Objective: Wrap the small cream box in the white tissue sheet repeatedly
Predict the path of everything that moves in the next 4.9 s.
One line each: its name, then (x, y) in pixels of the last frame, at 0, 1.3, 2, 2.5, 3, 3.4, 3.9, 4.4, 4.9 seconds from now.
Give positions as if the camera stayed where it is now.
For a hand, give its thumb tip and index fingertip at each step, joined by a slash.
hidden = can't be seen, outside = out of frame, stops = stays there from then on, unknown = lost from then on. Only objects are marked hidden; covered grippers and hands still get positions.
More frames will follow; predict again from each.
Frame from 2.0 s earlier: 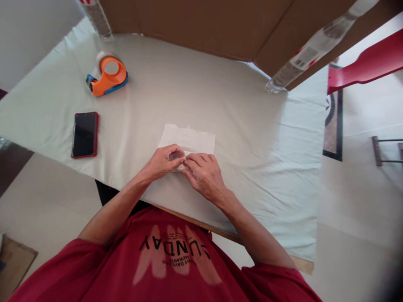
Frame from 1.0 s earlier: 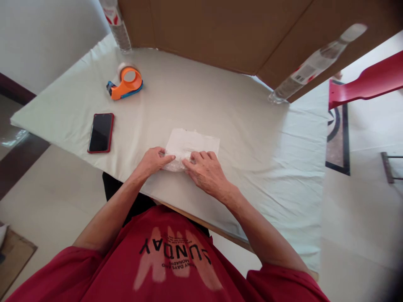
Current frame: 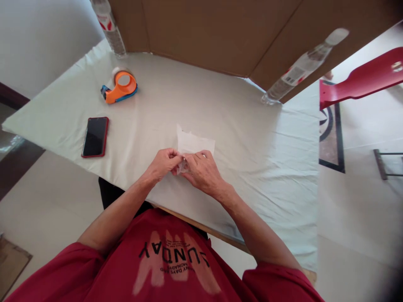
white tissue sheet: (194, 148) (197, 154) (197, 154) (192, 151) (191, 149) (191, 155) (191, 153) (192, 153) (189, 164)
left hand: (182, 158)/(181, 160) (187, 169)/(189, 166) (188, 169)/(189, 165) (189, 168)/(189, 168) (191, 164)/(191, 156) (189, 169)/(192, 152) (190, 167)/(192, 162) (190, 167)/(189, 164) (188, 167)/(188, 152)
right hand: (183, 169)/(182, 158) (205, 166)/(213, 159) (204, 166)/(206, 172) (195, 165)/(191, 165) (191, 173)/(187, 153) (204, 165)/(202, 150) (202, 153)/(198, 150) (193, 143)/(196, 146) (196, 169)/(189, 167)

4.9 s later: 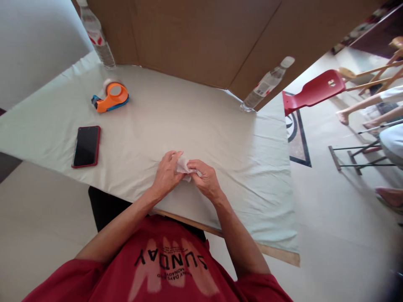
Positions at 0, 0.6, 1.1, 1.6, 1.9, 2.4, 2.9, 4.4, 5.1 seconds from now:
white tissue sheet: (184, 167) (181, 173) (183, 166) (182, 158) (182, 157) (184, 158) stops
left hand: (183, 170)/(181, 155) (176, 176)/(180, 171) (181, 168)/(181, 164) (182, 155)/(180, 149) (180, 158)/(174, 140) (184, 159)/(179, 139) (183, 160)/(180, 140) (183, 163)/(182, 142) (183, 161)/(184, 143)
right hand: (191, 171)/(184, 169) (189, 180)/(180, 175) (189, 170)/(181, 162) (180, 163)/(181, 150) (182, 160)/(184, 147) (189, 159)/(190, 151) (182, 162)/(183, 153) (191, 155)/(189, 149) (186, 151)/(187, 155)

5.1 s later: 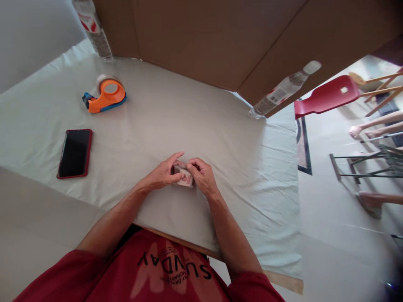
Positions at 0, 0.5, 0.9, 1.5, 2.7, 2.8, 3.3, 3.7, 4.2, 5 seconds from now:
white tissue sheet: (184, 174) (185, 177) (185, 176) (184, 175) (184, 170) (184, 168) (186, 173) (185, 173) (188, 170) (188, 162)
left hand: (184, 175)/(185, 153) (185, 175)/(186, 155) (184, 174)/(186, 155) (184, 173)/(186, 157) (182, 172)/(184, 150) (181, 174)/(183, 150) (181, 178)/(188, 154) (182, 179)/(189, 154) (180, 179)/(188, 152) (182, 167)/(187, 153)
right hand: (188, 164)/(188, 168) (186, 167)/(186, 172) (183, 186)/(184, 173) (182, 183)/(182, 171) (185, 174)/(186, 159) (184, 177)/(186, 160) (196, 172)/(191, 169) (192, 166)/(189, 170) (194, 164)/(192, 160) (197, 148)/(199, 148)

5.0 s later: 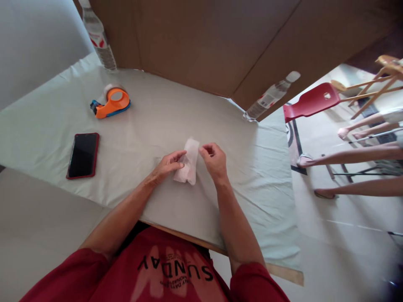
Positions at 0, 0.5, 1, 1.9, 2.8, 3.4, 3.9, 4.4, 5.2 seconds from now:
small cream box: (188, 169) (187, 166) (187, 166) (187, 166) (187, 166) (187, 166) (209, 170) (184, 167) (186, 168)
left hand: (184, 165)/(188, 153) (183, 160)/(180, 149) (166, 150)/(166, 146) (175, 172)/(176, 160) (181, 185)/(184, 160) (178, 182)/(178, 166) (176, 187)/(173, 165) (176, 187)/(172, 164) (174, 177)/(180, 159)
right hand: (197, 148)/(199, 148) (203, 152)/(202, 157) (213, 151)/(212, 152) (192, 178)/(191, 169) (212, 174)/(216, 160) (223, 172)/(227, 160) (209, 175)/(212, 161) (186, 175)/(189, 157) (191, 175)/(191, 160)

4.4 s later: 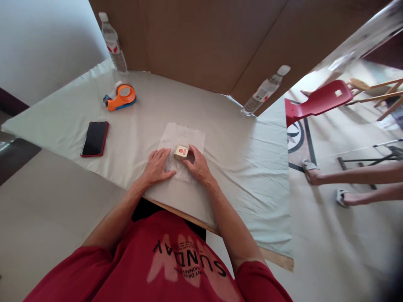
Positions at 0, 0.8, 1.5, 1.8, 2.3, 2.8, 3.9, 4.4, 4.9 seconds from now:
white tissue sheet: (181, 152) (181, 152) (181, 152) (182, 151) (184, 140) (183, 145) (185, 142) (185, 150) (184, 147)
left hand: (174, 171)/(171, 150) (172, 161)/(177, 146) (171, 163)/(178, 147) (171, 171)/(177, 155) (175, 157)/(176, 158) (174, 162)/(177, 164) (181, 148)/(181, 150) (180, 154)/(179, 156) (170, 152)/(171, 148)
right hand: (183, 161)/(187, 145) (187, 160)/(188, 147) (186, 177)/(184, 168) (186, 174)/(182, 175) (186, 152)/(185, 147) (191, 143)/(188, 141) (188, 151)/(189, 153) (198, 153)/(196, 151) (181, 163)/(179, 157)

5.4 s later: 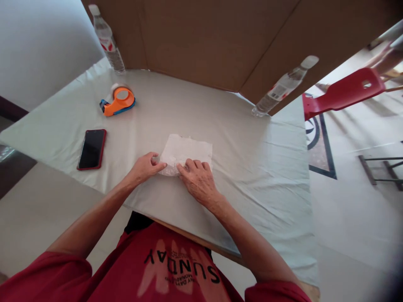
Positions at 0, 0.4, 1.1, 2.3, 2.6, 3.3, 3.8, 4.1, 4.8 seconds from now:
white tissue sheet: (186, 154) (187, 155) (191, 153) (194, 160) (195, 161) (194, 159) (189, 154) (189, 152) (189, 159)
left hand: (166, 164)/(159, 157) (169, 162)/(164, 165) (180, 160)/(176, 159) (185, 174)/(186, 171) (186, 173)/(190, 171) (187, 174)/(190, 172) (184, 174)/(191, 165) (187, 173)/(187, 159) (186, 173)/(188, 168)
right hand: (183, 173)/(179, 167) (182, 172)/(179, 169) (182, 177)/(181, 169) (207, 175)/(217, 167) (205, 176)/(214, 169) (198, 170)/(207, 156) (192, 174)/(192, 158) (188, 180)/(189, 158) (199, 168)/(192, 159)

